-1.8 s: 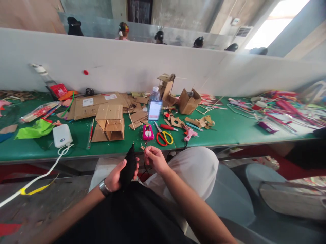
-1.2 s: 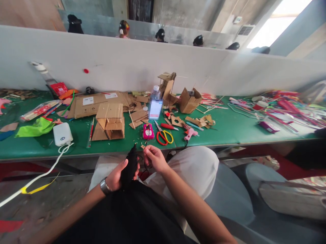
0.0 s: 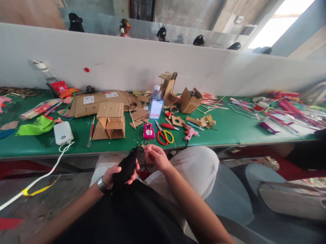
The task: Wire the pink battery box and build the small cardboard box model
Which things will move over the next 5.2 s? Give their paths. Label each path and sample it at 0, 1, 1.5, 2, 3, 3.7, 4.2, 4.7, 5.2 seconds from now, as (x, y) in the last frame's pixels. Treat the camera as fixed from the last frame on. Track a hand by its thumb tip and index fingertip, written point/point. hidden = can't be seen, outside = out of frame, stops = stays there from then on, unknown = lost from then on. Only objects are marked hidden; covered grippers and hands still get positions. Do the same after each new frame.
black yarn bundle: (125, 169) (121, 163) (106, 164) (112, 166) (96, 159) (94, 154) (89, 149) (101, 150) (117, 159)
left hand: (121, 168)/(137, 163) (121, 171)/(125, 156) (101, 163)/(115, 155) (109, 175)/(117, 159) (78, 163)/(106, 150) (96, 153)/(102, 148) (92, 148)/(96, 141) (105, 151)/(108, 143) (120, 160)/(124, 153)
right hand: (148, 147)/(147, 151) (179, 132)/(179, 136) (188, 131)/(188, 137) (202, 131)/(199, 135) (250, 146)/(243, 148) (270, 152)/(259, 163) (201, 135)/(204, 137) (201, 109)/(203, 107) (136, 153)/(136, 145)

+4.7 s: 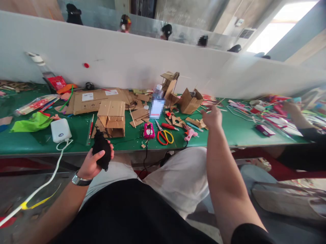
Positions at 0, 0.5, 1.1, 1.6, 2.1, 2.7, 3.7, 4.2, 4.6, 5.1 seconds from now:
black yarn bundle: (102, 150) (118, 159) (118, 160) (117, 160) (113, 159) (119, 161) (115, 159) (110, 153) (106, 147) (103, 145)
red and yellow scissors: (162, 135) (162, 135) (162, 135) (162, 135) (162, 135) (163, 134) (164, 137) (166, 135) (161, 136) (156, 140)
left hand: (106, 151)/(109, 143) (121, 160)/(125, 152) (121, 158)/(124, 153) (116, 159)/(123, 154) (112, 160)/(120, 151) (126, 165)/(126, 157) (120, 163)/(123, 154) (114, 159)/(116, 146) (108, 153)/(113, 140) (102, 150)/(113, 138)
right hand: (202, 111)/(205, 109) (137, 153)/(137, 144) (142, 151)/(144, 154) (149, 143)/(154, 150) (153, 140)/(158, 147) (165, 141)/(169, 140) (165, 140)/(168, 140) (162, 139)/(164, 134) (163, 142)/(154, 135) (152, 147)/(154, 136)

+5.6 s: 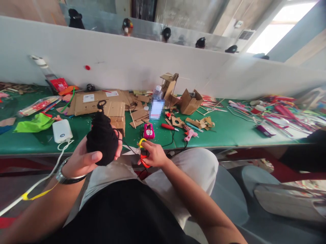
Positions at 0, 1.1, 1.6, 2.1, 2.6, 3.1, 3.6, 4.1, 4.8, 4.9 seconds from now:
black yarn bundle: (102, 140) (130, 146) (131, 143) (131, 142) (129, 143) (128, 152) (136, 129) (137, 124) (137, 117) (137, 116)
red and yellow scissors: (141, 151) (143, 154) (145, 155) (145, 155) (146, 151) (154, 141) (165, 132) (163, 134) stops
left hand: (99, 155)/(115, 133) (134, 152)/(136, 142) (136, 146)/(135, 139) (136, 144)/(136, 135) (133, 144)/(133, 140) (134, 152)/(130, 148) (142, 134)/(138, 127) unknown
right hand: (136, 161)/(139, 146) (137, 160)/(140, 153) (138, 163)/(138, 156) (135, 160)/(139, 156) (140, 157)/(140, 156) (150, 142)/(149, 146) (160, 134)/(163, 137) (159, 135)/(162, 138) stops

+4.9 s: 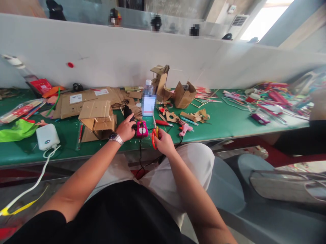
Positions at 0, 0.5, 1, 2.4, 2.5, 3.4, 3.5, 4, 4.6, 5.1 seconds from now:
black yarn bundle: (129, 115) (130, 96) stops
red and yellow scissors: (155, 133) (155, 133) (147, 136) (140, 137) (141, 137) (157, 136) (157, 135) (153, 136) stops
cut strand of black yarn: hidden hidden hidden hidden hidden hidden hidden hidden (168, 161) (141, 164)
left hand: (133, 129)/(137, 124) (133, 121)/(134, 109) (138, 125)/(142, 125) (132, 125)/(135, 129) (134, 126)/(137, 128) (139, 158)/(136, 160) (138, 159)/(134, 160) (139, 161)/(134, 161) (146, 163)/(141, 160) (150, 167)/(143, 163)
right hand: (151, 135)/(153, 135) (151, 135)/(153, 137) (145, 141)/(149, 141) (146, 145)/(151, 130) (147, 145)/(152, 133) (161, 141)/(168, 139) (160, 141)/(168, 138) (160, 140)/(165, 135) (182, 144)/(185, 130) (133, 171)/(133, 152)

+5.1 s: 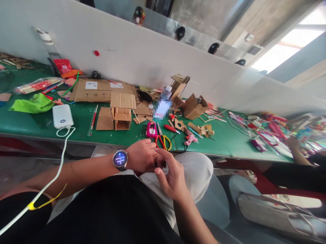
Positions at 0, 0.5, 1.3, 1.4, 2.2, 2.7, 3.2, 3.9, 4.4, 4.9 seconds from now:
cut strand of black yarn: (160, 163) (156, 159) (156, 151) (156, 152) (139, 130) (142, 141) (138, 142) (138, 142) (139, 140) (139, 134)
left hand: (162, 167)/(155, 163) (154, 162)/(148, 161) (111, 128)/(113, 138) (107, 126)/(106, 135) (97, 131)/(95, 140) (131, 148)/(130, 147) (133, 147)/(131, 146) (134, 145)/(131, 146) (122, 140)/(117, 146) (110, 133)/(105, 139)
right hand: (156, 168)/(155, 151) (157, 163)/(156, 154) (201, 170)/(203, 175) (200, 172)/(204, 181) (276, 117)/(269, 122) (163, 129)/(160, 137) (143, 143)/(143, 146) (141, 148)/(141, 148) (157, 137)/(157, 141) (174, 127)/(170, 134)

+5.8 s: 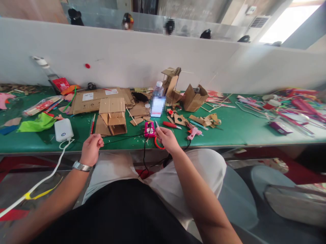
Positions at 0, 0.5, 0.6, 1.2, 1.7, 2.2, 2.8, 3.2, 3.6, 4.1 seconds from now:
cut strand of black yarn: (127, 137) (128, 137) (128, 137) (127, 137) (127, 137) (130, 136) (139, 140) (141, 141) (148, 139) (129, 148)
left hand: (101, 135)/(99, 140) (102, 135)/(101, 136) (99, 134)/(97, 135) (96, 132)/(93, 134) (99, 134)/(96, 135) (100, 134)/(97, 136) (110, 137)/(108, 138) (107, 137)/(106, 138) (113, 144)/(113, 145) (133, 148)/(131, 148)
right hand: (156, 127)/(157, 135) (154, 129)/(158, 136) (156, 127)/(158, 134) (157, 126)/(159, 135) (156, 127)/(157, 134) (160, 124)/(162, 133) (174, 118)/(169, 127) (197, 112)/(191, 124) (212, 113)/(213, 121) (128, 149)/(126, 144)

